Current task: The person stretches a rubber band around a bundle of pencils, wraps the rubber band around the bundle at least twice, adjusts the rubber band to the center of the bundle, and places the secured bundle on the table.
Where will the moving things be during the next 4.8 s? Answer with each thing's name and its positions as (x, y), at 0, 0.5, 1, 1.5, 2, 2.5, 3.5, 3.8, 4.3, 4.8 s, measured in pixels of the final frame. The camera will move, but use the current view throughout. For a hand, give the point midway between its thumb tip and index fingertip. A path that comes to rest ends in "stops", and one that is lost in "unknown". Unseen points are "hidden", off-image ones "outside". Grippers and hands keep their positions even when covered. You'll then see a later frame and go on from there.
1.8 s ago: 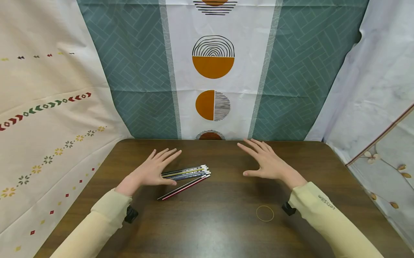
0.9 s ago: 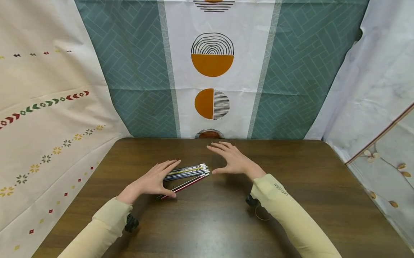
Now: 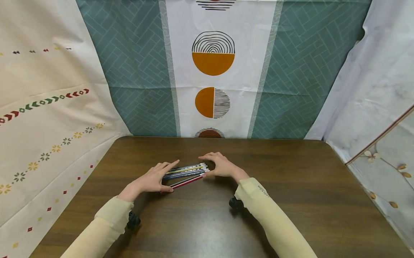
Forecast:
right hand: (199, 167) (199, 169) (200, 170) (204, 169) (203, 171) (202, 170) (203, 170) (203, 170) stops

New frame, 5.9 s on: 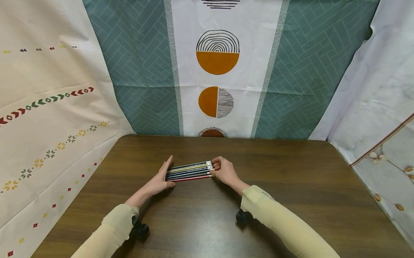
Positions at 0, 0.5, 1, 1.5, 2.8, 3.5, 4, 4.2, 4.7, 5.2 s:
left hand: (171, 170) (172, 170) (172, 169) (172, 169) (177, 175) (177, 176) (178, 179) stops
right hand: (209, 168) (208, 166) (202, 165) (202, 164) (198, 170) (199, 173) (201, 176) stops

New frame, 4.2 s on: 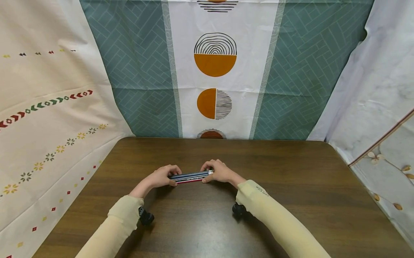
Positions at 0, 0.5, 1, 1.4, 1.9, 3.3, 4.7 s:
bundle of pencils: (191, 177) (190, 176) (192, 175) (194, 175) (196, 177) (218, 178) (223, 175)
left hand: (177, 181) (176, 183) (178, 182) (184, 185) (187, 188) (224, 183) (228, 179)
right hand: (200, 177) (201, 179) (202, 177) (202, 178) (203, 170) (229, 164) (235, 159)

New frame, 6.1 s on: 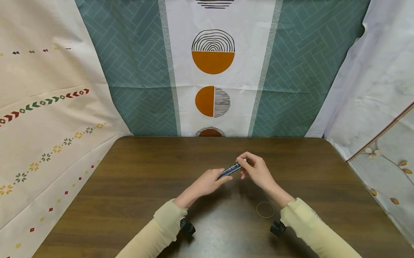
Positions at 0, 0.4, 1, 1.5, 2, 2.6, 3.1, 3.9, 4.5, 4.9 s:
yellow rubber band: (265, 209) (265, 209) (265, 209) (265, 209) (265, 209) (265, 209) (265, 209) (256, 196) (256, 177) (249, 165)
right hand: (235, 161) (234, 157) (235, 164) (234, 164) (234, 158) (234, 159) (263, 202) (257, 193) (252, 172) (245, 165)

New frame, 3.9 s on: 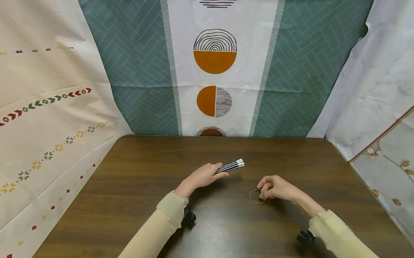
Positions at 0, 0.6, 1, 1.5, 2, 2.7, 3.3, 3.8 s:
bundle of pencils: (219, 170) (221, 170) (221, 170) (222, 171) (221, 161) (224, 166) (222, 163) (222, 173)
yellow rubber band: (257, 196) (258, 177) (250, 165) (235, 170) (233, 164) (228, 159) (237, 153) (235, 164)
left hand: (222, 176) (227, 174) (227, 175) (230, 177) (229, 160) (231, 160) (230, 159) (230, 176)
right hand: (259, 193) (253, 172) (246, 165) (233, 170) (232, 171) (226, 160) (236, 147) (229, 153)

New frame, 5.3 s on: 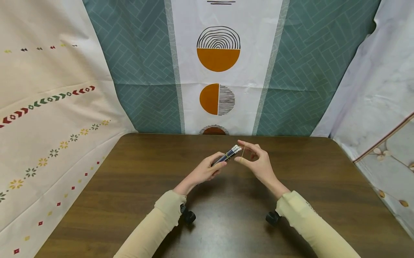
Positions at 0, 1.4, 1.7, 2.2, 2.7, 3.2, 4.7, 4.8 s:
bundle of pencils: (219, 162) (222, 169) (221, 168) (222, 168) (223, 170) stops
yellow rubber band: (235, 154) (233, 168) (231, 167) (231, 167) (233, 169) (231, 170) (231, 175) (231, 174)
left hand: (226, 161) (230, 173) (226, 173) (228, 174) (229, 177) (229, 178) (221, 180) (221, 180)
right hand: (235, 150) (230, 168) (233, 165) (229, 168) (232, 171) (230, 171) (231, 177) (230, 177)

